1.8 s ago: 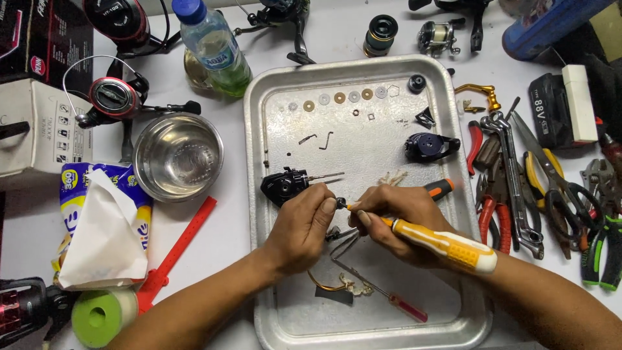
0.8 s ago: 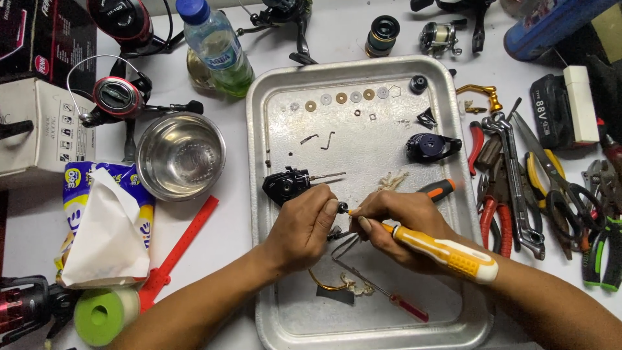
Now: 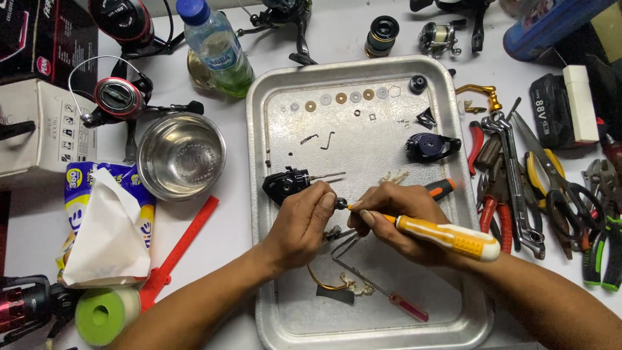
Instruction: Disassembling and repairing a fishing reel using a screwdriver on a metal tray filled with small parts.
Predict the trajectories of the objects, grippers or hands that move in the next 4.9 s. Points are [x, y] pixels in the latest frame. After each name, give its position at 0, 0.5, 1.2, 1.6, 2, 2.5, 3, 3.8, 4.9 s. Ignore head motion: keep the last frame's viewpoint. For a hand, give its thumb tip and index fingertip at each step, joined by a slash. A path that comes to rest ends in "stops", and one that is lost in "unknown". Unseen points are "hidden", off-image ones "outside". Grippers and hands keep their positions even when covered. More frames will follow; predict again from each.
yellow and white screwdriver: [430, 231] [430, 235] [429, 240] [431, 228] [431, 219] [440, 215] [441, 234] [429, 252] [426, 248]
small black reel part: [341, 203] [343, 206] [346, 212] [348, 215] [344, 213] [334, 208] [336, 211] [342, 214] [343, 206]
left hand: [327, 193]/[332, 211] [328, 195]/[333, 215] [339, 203]/[337, 219] [344, 206]/[339, 222] [336, 201]/[334, 220] [319, 190]/[330, 218] [320, 189]/[332, 216] [335, 201]/[334, 223] [337, 196]/[331, 218]
right hand: [366, 212]/[360, 214] [368, 215]/[361, 218] [366, 220]/[366, 226] [366, 218]/[364, 228] [366, 216]/[362, 225] [379, 206]/[367, 205] [374, 222]/[363, 219] [364, 222]/[356, 223] [362, 218]/[355, 217]

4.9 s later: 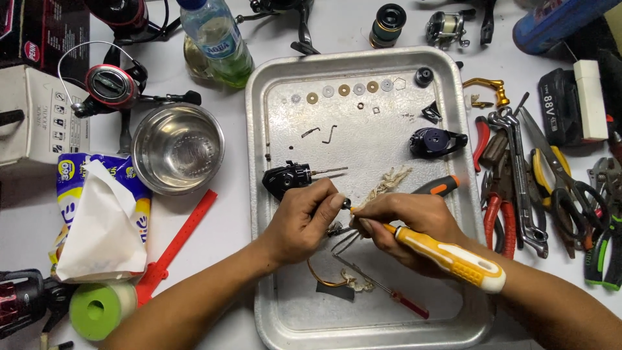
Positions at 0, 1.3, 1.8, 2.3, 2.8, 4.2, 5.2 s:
yellow and white screwdriver: [432, 249] [425, 239] [429, 236] [412, 236] [448, 210] [444, 207] [435, 253]
left hand: [341, 193]/[333, 216] [336, 188]/[334, 209] [339, 192]/[334, 214] [348, 202]/[348, 216] [342, 201]/[346, 216] [352, 215]/[350, 201] [344, 206]/[349, 199]
right hand: [367, 217]/[359, 215] [362, 212]/[353, 209] [365, 214]/[356, 208] [358, 206]/[350, 200] [384, 194]/[367, 206] [379, 194]/[371, 226] [369, 216]/[364, 227]

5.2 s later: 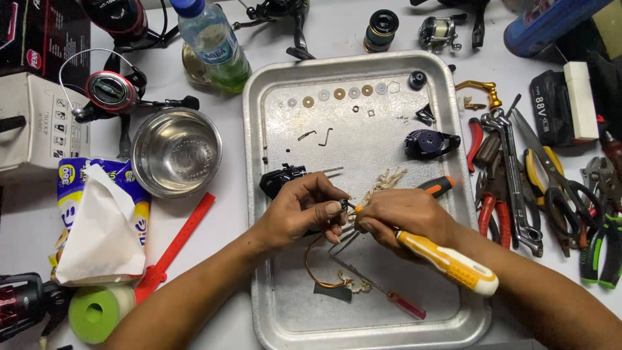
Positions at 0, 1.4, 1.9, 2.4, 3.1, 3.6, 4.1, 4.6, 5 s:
yellow and white screwdriver: [428, 251] [424, 274] [434, 266] [437, 271] [434, 277] [437, 278] [437, 277] [438, 280] [434, 284]
small black reel part: [343, 205] [349, 217] [350, 218] [349, 220] stops
left hand: [339, 207]/[344, 200] [342, 214]/[347, 215] [344, 212]/[347, 214] [344, 218]/[349, 215] [345, 220]/[348, 219] [345, 222]/[347, 222] [346, 219]/[349, 218] [349, 223]/[352, 222] [349, 222]/[348, 225]
right hand: [363, 216]/[358, 226] [362, 238]/[366, 242] [367, 237]/[372, 240] [366, 239]/[371, 244] [364, 247]/[372, 249] [364, 247]/[372, 252] [365, 244]/[372, 248] [364, 250]/[376, 253] [365, 250]/[375, 254]

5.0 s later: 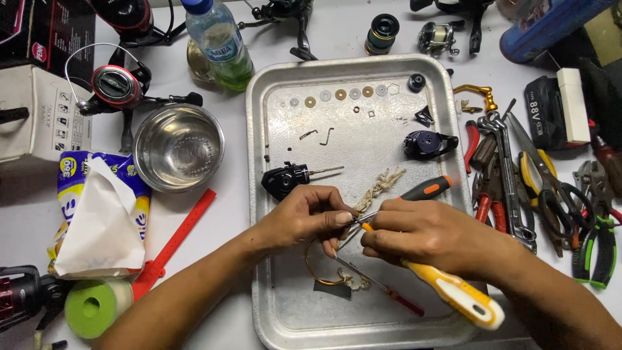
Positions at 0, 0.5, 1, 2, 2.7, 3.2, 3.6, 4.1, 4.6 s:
yellow and white screwdriver: [433, 277] [479, 255] [459, 201] [427, 231] [401, 280] [440, 228] [432, 258] [449, 209] [420, 273]
small black reel part: [354, 219] [341, 212] [345, 208] [351, 208] [344, 209] stops
left hand: [350, 219]/[349, 222] [336, 202]/[347, 202] [339, 201]/[353, 196] [345, 211]/[347, 203] [344, 221]/[337, 205] [345, 215]/[345, 203] [345, 216]/[346, 205] [344, 215]/[344, 206] [344, 219]/[337, 204]
right hand: [366, 244]/[376, 249] [393, 232]/[383, 235] [397, 199]/[371, 195] [361, 213]/[362, 215] [347, 236]/[354, 222] [368, 212]/[367, 209] [364, 221]/[362, 223] [379, 206]/[377, 206] [356, 225]/[358, 225]

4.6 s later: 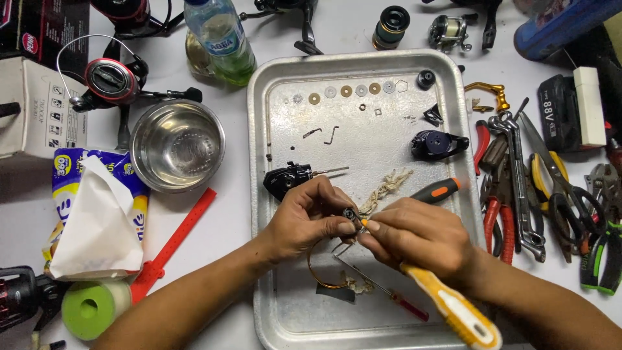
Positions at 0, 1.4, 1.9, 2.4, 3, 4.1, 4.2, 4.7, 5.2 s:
yellow and white screwdriver: [431, 285] [411, 307] [413, 305] [403, 313] [423, 313] [423, 307] [428, 308] [439, 304] [436, 299]
small black reel part: [351, 216] [351, 224] [348, 223] [351, 223] [345, 239] [350, 247] [352, 246] [350, 229] [351, 228]
left hand: [350, 223]/[342, 206] [350, 237]/[341, 218] [343, 229]/[331, 214] [351, 235]/[338, 220] [340, 235]/[334, 229] [341, 241]/[343, 234] [343, 243]/[344, 233] [345, 239]/[348, 221] [353, 245]/[343, 218]
right hand: [364, 232]/[366, 232] [358, 250]/[373, 246] [356, 246]/[375, 246] [357, 248]/[377, 255] [358, 262]/[373, 260] [361, 262]/[373, 254] [367, 267]/[378, 252] [374, 267]/[381, 248] [370, 262]/[376, 243]

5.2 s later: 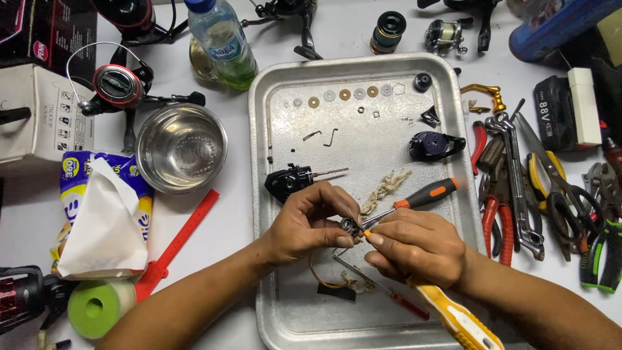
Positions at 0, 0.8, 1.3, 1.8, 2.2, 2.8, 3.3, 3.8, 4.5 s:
yellow and white screwdriver: [432, 294] [406, 305] [418, 303] [422, 300] [454, 247] [469, 191] [448, 192] [451, 195] [443, 187]
left hand: [352, 243]/[342, 216] [360, 242]/[337, 230] [353, 235]/[338, 223] [352, 231]/[338, 220] [359, 229]/[352, 218] [355, 229]/[359, 211] [353, 234]/[355, 224] [345, 219]/[347, 215] [350, 221]/[352, 214]
right hand: [369, 259]/[374, 239] [359, 263]/[381, 257] [360, 257]/[375, 250] [359, 250]/[370, 239] [364, 233]/[371, 238] [395, 208]/[395, 218] [378, 215]/[387, 229] [380, 212]/[379, 219] [377, 208]/[373, 219]

